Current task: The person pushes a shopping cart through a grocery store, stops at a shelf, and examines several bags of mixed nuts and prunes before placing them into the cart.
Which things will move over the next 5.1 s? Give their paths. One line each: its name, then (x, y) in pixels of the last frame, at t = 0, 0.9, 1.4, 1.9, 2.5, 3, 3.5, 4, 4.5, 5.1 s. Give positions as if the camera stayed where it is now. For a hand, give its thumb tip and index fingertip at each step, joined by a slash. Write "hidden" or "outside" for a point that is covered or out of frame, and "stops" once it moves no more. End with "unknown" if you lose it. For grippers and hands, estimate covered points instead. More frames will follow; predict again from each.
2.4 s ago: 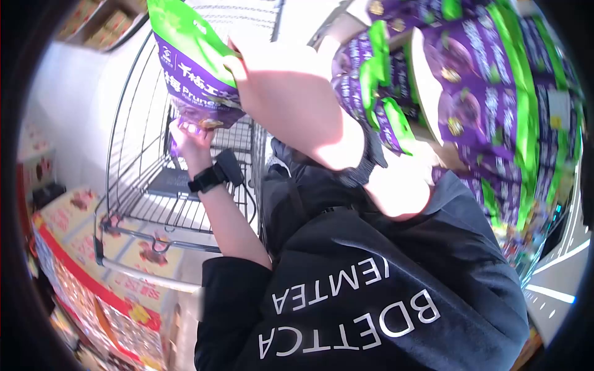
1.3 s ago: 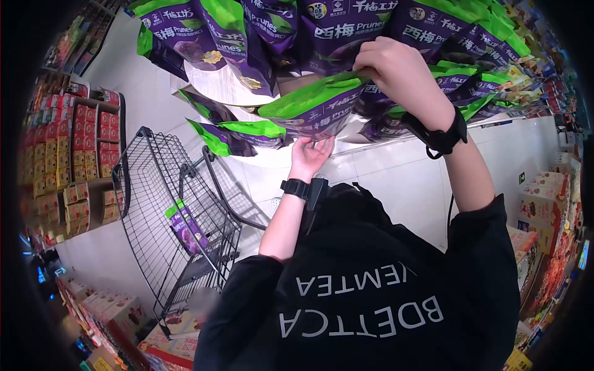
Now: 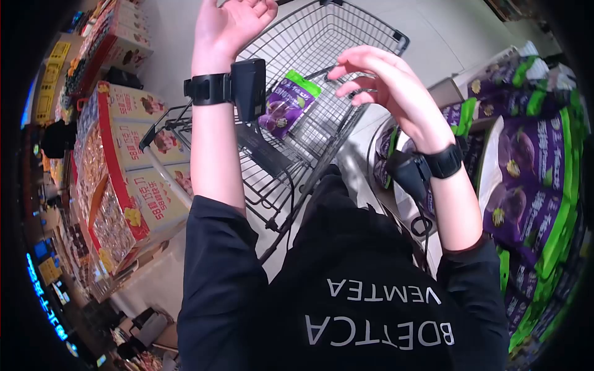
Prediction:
purple and green prune bag: (288, 104) (289, 95) (273, 75) (279, 50) (477, 257) (445, 294) (449, 264) (456, 261) stops
left hand: outside (279, 117)/(279, 124) (273, 82)/(271, 91) (253, 148)/(240, 136) (413, 275)/(432, 234) (446, 286)/(457, 275) (439, 260)/(446, 251) stops
right hand: (357, 61)/(342, 65) (286, 100)/(292, 106) (294, 73)/(289, 83) (324, 71)/(312, 55) (462, 319)/(484, 303) (455, 319)/(470, 313) (452, 291)/(456, 295) (451, 288)/(458, 292) (450, 282)/(459, 287) (449, 283)/(458, 287)

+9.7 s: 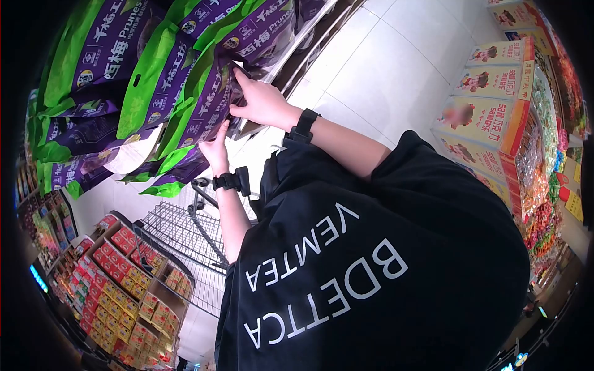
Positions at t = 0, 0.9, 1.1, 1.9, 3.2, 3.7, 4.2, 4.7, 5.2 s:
purple and green prune bag: (203, 102) (204, 103) (204, 102) (205, 103) (214, 84) stops
wire shopping cart: (187, 243) (187, 243) (187, 243) (187, 243) (197, 275) (214, 326) (210, 323) (166, 294) (124, 265)
left hand: (226, 123)/(220, 119) (228, 122)/(220, 119) (228, 122)/(220, 120) (227, 122)/(220, 119) (259, 300)/(252, 313) (275, 329)/(269, 328) (271, 328)/(272, 332) (215, 316)/(219, 318) (155, 288)/(159, 290)

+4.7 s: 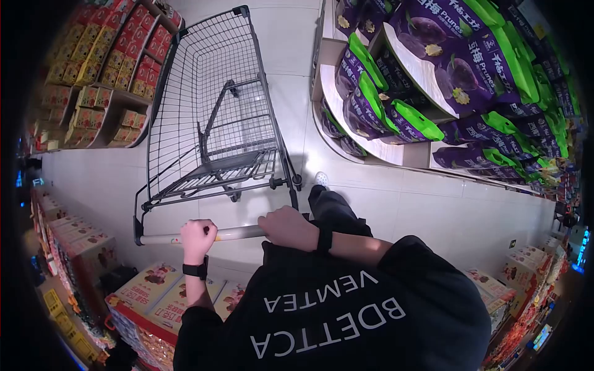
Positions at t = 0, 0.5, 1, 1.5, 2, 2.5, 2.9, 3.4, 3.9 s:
wire shopping cart: (213, 125) (208, 39) (217, 3) (228, 1) outside stops
left hand: (211, 225)/(209, 231) (193, 100)/(190, 108) (200, 28)/(195, 38) (196, 17)/(193, 25) outside outside outside outside outside
right hand: (271, 229)/(272, 227) (241, 95)/(248, 90) (231, 18)/(246, 25) outside/(329, 0) (364, 2)/(368, 6) outside (356, 1)/(365, 5) outside/(360, 3) outside/(356, 0)

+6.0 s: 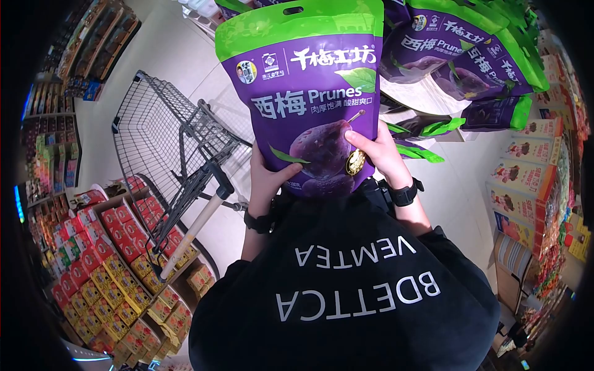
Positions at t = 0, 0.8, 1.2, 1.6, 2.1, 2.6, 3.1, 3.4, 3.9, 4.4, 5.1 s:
purple and green prune bag: (307, 99) (307, 101) (305, 102) (306, 101) (254, 106) (296, 136) (316, 137) (317, 131) (310, 125) (317, 126) (316, 124)
left hand: (301, 165)/(273, 130) (300, 166)/(273, 130) (299, 167)/(272, 131) (300, 167)/(272, 129) (309, 190)/(277, 137) (242, 188)/(267, 164) (295, 209)/(275, 170) (291, 196)/(275, 164) (289, 187)/(276, 155) unknown

